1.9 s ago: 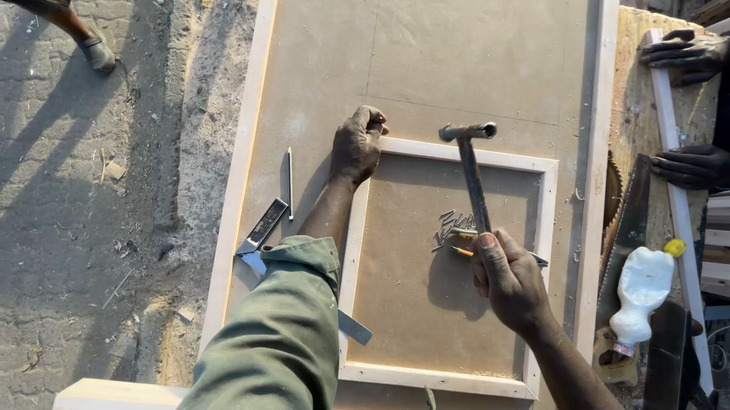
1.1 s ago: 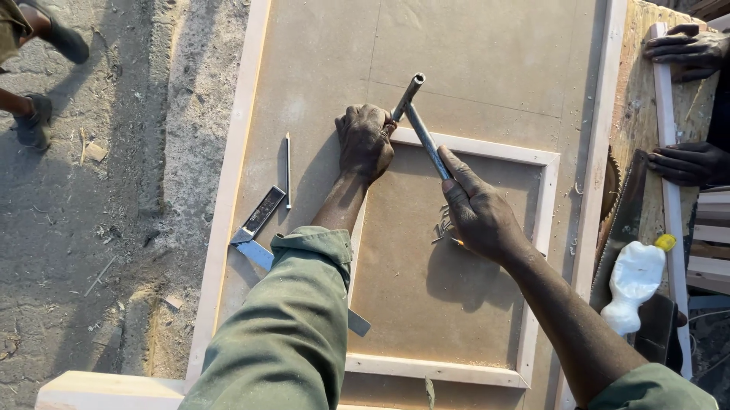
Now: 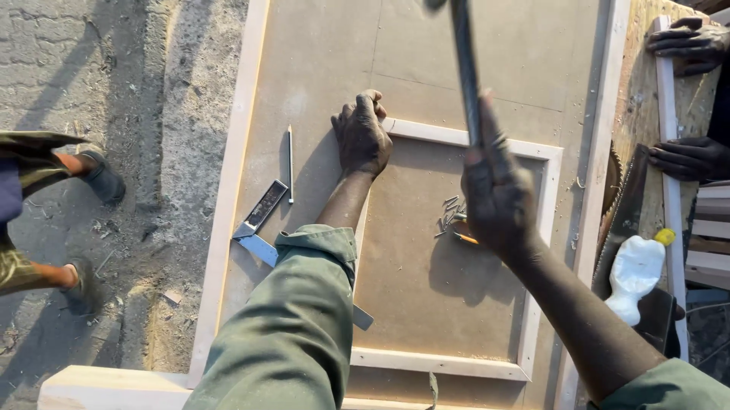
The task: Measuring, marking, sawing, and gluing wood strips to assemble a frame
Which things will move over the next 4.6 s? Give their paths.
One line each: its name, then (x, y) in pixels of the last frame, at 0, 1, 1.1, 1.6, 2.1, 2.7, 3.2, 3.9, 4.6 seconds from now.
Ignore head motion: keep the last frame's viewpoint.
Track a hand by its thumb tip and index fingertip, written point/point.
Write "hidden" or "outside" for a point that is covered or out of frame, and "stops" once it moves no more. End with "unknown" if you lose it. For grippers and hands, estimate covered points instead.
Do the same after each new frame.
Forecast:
metal hammer: (465, 68) (438, 156) (464, 166) (521, 284) (576, 273) (541, 180) (561, 147) (601, 117) (540, 166)
left hand: (371, 121)/(379, 100) (372, 119)/(378, 98) (371, 123)/(376, 102) (441, 241)/(434, 233) (450, 177)/(461, 174) (479, 136)/(475, 136) (477, 138)/(472, 140) (458, 133)/(472, 118) (452, 137)/(466, 120)
right hand: (472, 149)/(469, 120) (459, 205)/(454, 172) (472, 222)/(474, 203) (507, 330)/(518, 355) (556, 320)/(529, 328) (553, 221)/(552, 186) (559, 203)/(555, 174) (590, 184)/(600, 141) (542, 215)/(545, 175)

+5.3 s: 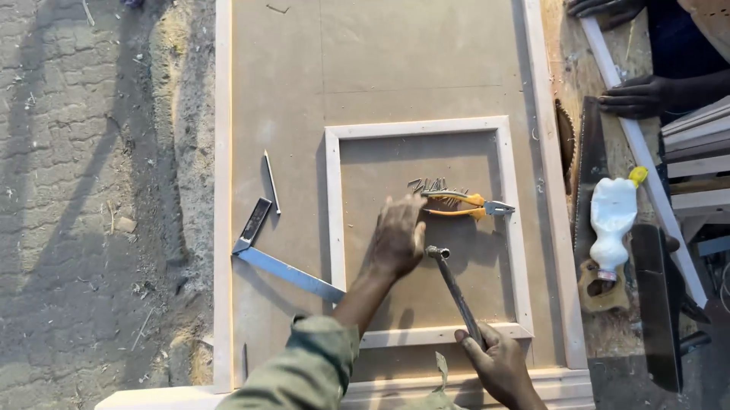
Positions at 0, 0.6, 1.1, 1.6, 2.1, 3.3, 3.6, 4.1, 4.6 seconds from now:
metal hammer: (455, 290) (455, 308) (455, 308) (482, 245) (465, 169) (444, 141) (515, 129) (525, 144) (514, 138)
long steel nail: (245, 360) (264, 325) (281, 294) (422, 115) (412, 127) (408, 124) (417, 108) (471, 119) (473, 121)
left hand: (421, 227)/(426, 201) (252, 346)/(246, 366) (285, 310)/(288, 291) (412, 108)/(414, 106) (398, 120)/(400, 116) (396, 119)/(396, 117) (402, 99)/(406, 102) (461, 111)/(458, 109) (456, 108)/(458, 113)
right hand: (459, 336)/(471, 354) (454, 350)/(463, 367) (455, 347)/(474, 367) (489, 287)/(484, 312) (474, 200)/(465, 232) (454, 162)/(453, 192) (512, 165)/(497, 194) (524, 176)/(511, 203) (513, 166)/(505, 191)

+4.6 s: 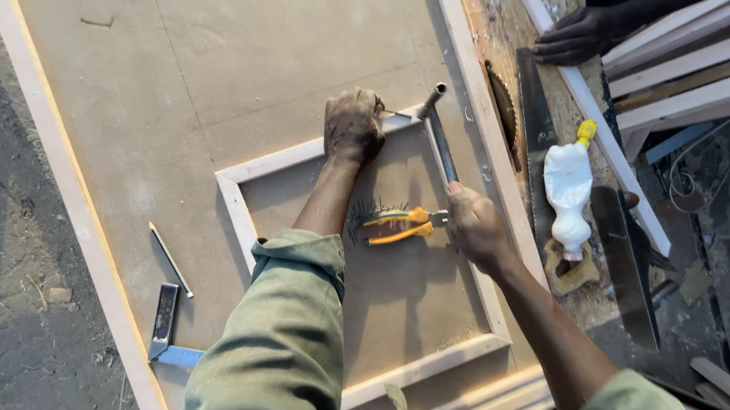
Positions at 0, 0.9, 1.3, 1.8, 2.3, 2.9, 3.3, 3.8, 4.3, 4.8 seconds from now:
metal hammer: (443, 148) (346, 212) (304, 172) (295, 189) (396, 257) (408, 362) (449, 343) (475, 277) (459, 299) (459, 299)
long steel nail: (397, 114) (244, 169) (248, 168) (244, 171) (244, 163) outside (434, 399) (460, 357) (482, 320) (482, 320)
long mitred wood strip: (593, 112) (593, 112) (593, 112) (593, 112) (593, 112) (593, 112) (593, 112) (593, 112) (593, 112) (579, 96)
left hand: (373, 106)/(376, 113) (209, 192)/(209, 192) (211, 191)/(211, 191) (205, 192)/(206, 193) (210, 197)/(215, 193) outside outside outside outside outside
right hand: (449, 183)/(447, 216) (346, 264)/(356, 296) (295, 237)/(304, 269) (293, 231)/(309, 267) (381, 349)/(399, 360) outside outside (534, 389)/(528, 379) (693, 240)/(689, 234) (630, 233)/(632, 221)

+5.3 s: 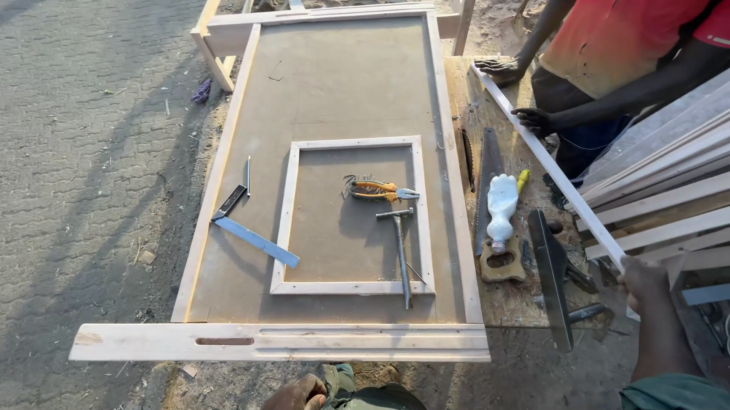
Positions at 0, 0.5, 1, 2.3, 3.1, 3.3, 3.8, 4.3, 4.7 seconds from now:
long mitred wood strip: (550, 165) (480, 187) (283, 168) (235, 128) (148, 182) (141, 184) (242, 139) (292, 116) (277, 66)
pencil: (249, 175) (249, 175) (249, 175) (262, 157) (156, 169) (162, 194) (241, 138) (293, 102) (286, 123)
left hand: (325, 394)/(324, 396) (333, 390)/(329, 396) (246, 267)/(273, 276) (117, 192)/(116, 199) (86, 142)/(102, 142) (104, 131)/(123, 125) (231, 84)/(239, 77) (283, 55)/(291, 52) (281, 42)/(290, 39)
right hand: (623, 254)/(621, 264) (507, 298)/(494, 315) (229, 359)/(238, 348) (256, 165)/(262, 168) (148, 168)/(159, 162) (146, 187)/(168, 194) (232, 126)/(247, 141) (284, 98)/(300, 98) (290, 117)/(289, 121)

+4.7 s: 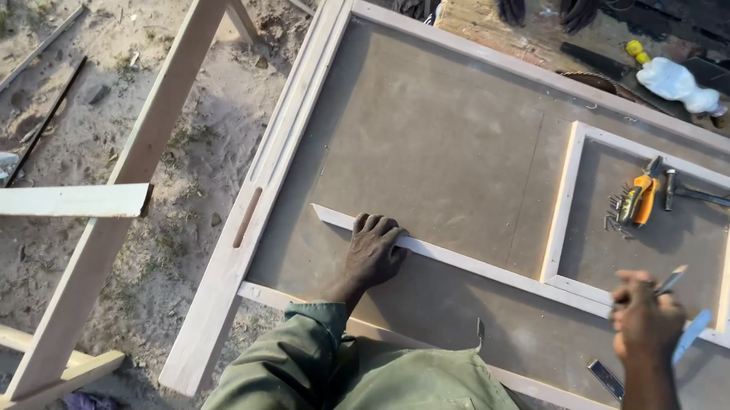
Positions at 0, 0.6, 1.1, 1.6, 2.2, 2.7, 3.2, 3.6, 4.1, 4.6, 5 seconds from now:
long mitred wood strip: (485, 270) (474, 257) (462, 254) (471, 256) (465, 257) (455, 249) (463, 240) (468, 243) (472, 245) stops
pencil: (667, 282) (553, 276) (560, 257) (543, 254) (543, 260) (549, 226) (558, 218) (574, 203) (581, 198) (571, 196) (568, 190)
left hand: (408, 251)/(403, 234) (401, 237)/(402, 219) (402, 240)/(401, 220) (397, 227)/(398, 210) (395, 219)/(397, 208) (404, 237)/(402, 218) (407, 228)/(404, 215) (409, 229)/(404, 218) stops
right hand: (643, 273)/(624, 278) (539, 278)/(528, 293) (541, 277)/(524, 292) (538, 274)/(525, 299) (540, 280)/(529, 303) (537, 265)/(523, 286) (546, 280)/(528, 281) (564, 248)/(550, 241) (534, 248)/(529, 257) (529, 242)/(516, 252) (526, 242)/(515, 252)

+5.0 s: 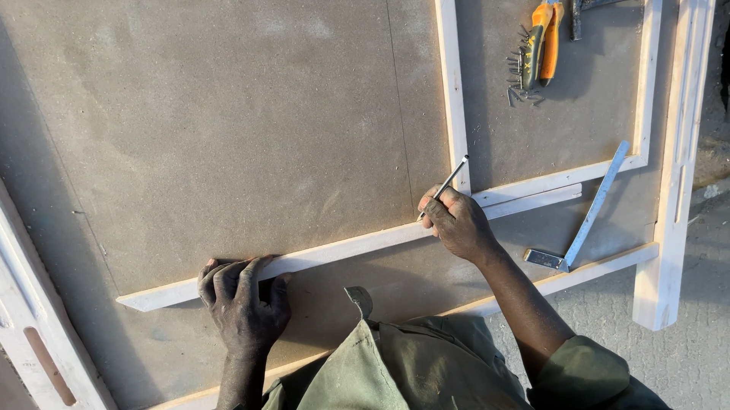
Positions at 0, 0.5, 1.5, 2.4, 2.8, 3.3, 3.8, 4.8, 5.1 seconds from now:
long mitred wood strip: (367, 243) (366, 242) (368, 260) (340, 269) (346, 281) (349, 273) (350, 274) (360, 265) (363, 275)
pencil: (444, 187) (440, 186) (589, 257) (612, 325) (409, 239) (443, 253) (422, 286) (409, 252) (386, 280)
metal try square: (587, 225) (587, 225) (587, 232) (575, 260) (342, 207) (347, 206) (344, 204) (351, 202) (329, 230)
left hand: (284, 271)/(265, 259) (283, 269)/(267, 259) (291, 292)/(282, 270) (305, 304)/(293, 296) (378, 305)/(373, 269) (366, 289)/(379, 259) (368, 290)/(379, 259) (347, 270)/(352, 262) (346, 263)/(349, 255)
right hand: (427, 200)/(421, 211) (422, 199)/(421, 211) (580, 260)/(596, 269) (565, 313)/(564, 315) (378, 252)/(381, 259) (437, 249)/(424, 254) (421, 289)/(406, 265) (392, 258)/(387, 251) (377, 277)/(369, 289)

